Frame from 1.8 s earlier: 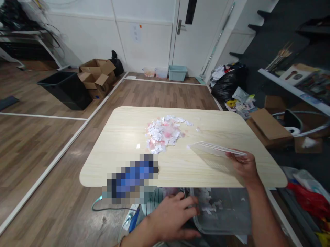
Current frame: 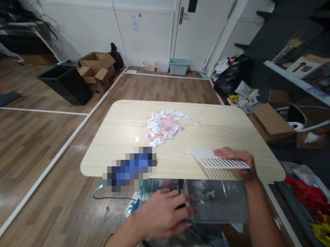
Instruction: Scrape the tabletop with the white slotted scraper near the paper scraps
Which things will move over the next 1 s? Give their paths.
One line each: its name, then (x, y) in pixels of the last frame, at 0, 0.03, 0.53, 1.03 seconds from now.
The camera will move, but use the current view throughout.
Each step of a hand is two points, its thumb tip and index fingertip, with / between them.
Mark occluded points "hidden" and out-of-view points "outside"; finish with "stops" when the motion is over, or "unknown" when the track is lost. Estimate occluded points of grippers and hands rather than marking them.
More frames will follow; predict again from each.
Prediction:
white slotted scraper: (219, 159) (219, 159) (235, 171) (234, 172)
left hand: (188, 226)/(193, 212) (186, 227)/(191, 214) (103, 121)/(101, 128) (119, 113)/(109, 111)
right hand: (239, 172)/(218, 160) (240, 172)/(219, 160) (256, 172)/(236, 168) (250, 169)/(234, 169)

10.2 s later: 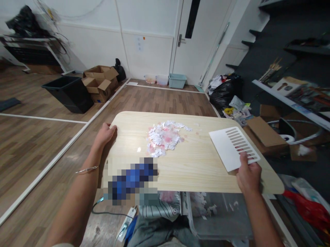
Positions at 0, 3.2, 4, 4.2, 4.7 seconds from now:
white slotted scraper: hidden (249, 158) (213, 152) (213, 159) (216, 164)
left hand: (115, 126)/(112, 126) (119, 121)/(113, 124) (119, 117)/(116, 123) stops

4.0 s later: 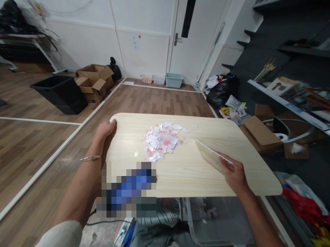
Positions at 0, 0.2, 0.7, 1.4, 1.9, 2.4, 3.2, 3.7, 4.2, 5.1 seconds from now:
white slotted scraper: (212, 154) (214, 162) (216, 167) (215, 169) (217, 171) (217, 156) (205, 183) (201, 195) (222, 179) (229, 173)
right hand: (217, 157)/(212, 154) (216, 168)/(211, 161) (221, 171)/(214, 169) (220, 172)/(214, 171) (220, 174)/(215, 177) (220, 161)/(219, 164) (212, 186)/(203, 185) (209, 197)/(200, 198) (230, 186)/(226, 189) (233, 178)/(230, 180)

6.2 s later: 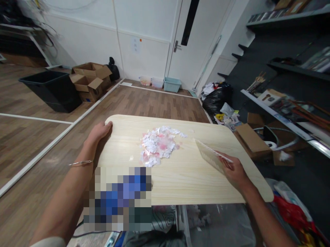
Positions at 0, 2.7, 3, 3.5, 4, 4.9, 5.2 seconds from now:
white slotted scraper: (212, 153) (247, 191) (233, 146) (204, 127) (208, 132) (215, 147) (208, 138)
right hand: (213, 159)/(212, 155) (246, 193)/(247, 196) (231, 149)/(234, 149) (206, 128)/(207, 133) (209, 132)/(212, 138) (216, 148)/(217, 150) (210, 137)/(210, 140)

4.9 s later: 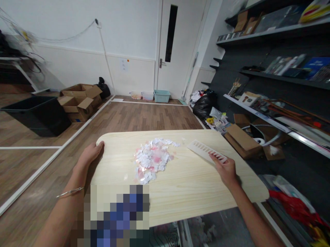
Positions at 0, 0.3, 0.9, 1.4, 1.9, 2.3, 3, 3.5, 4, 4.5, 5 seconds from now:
white slotted scraper: (206, 152) (198, 144) (204, 155) (205, 184) (199, 216) (197, 224) (199, 228) (206, 218) (211, 193) (202, 190) (193, 192)
right hand: (207, 153)/(209, 154) (200, 143)/(201, 146) (204, 158)/(204, 158) (207, 188)/(203, 186) (206, 216)/(196, 217) (201, 224)/(194, 226) (203, 227)/(196, 233) (210, 214)/(203, 218) (212, 194)/(215, 199) (200, 195)/(201, 204) (196, 194)/(188, 188)

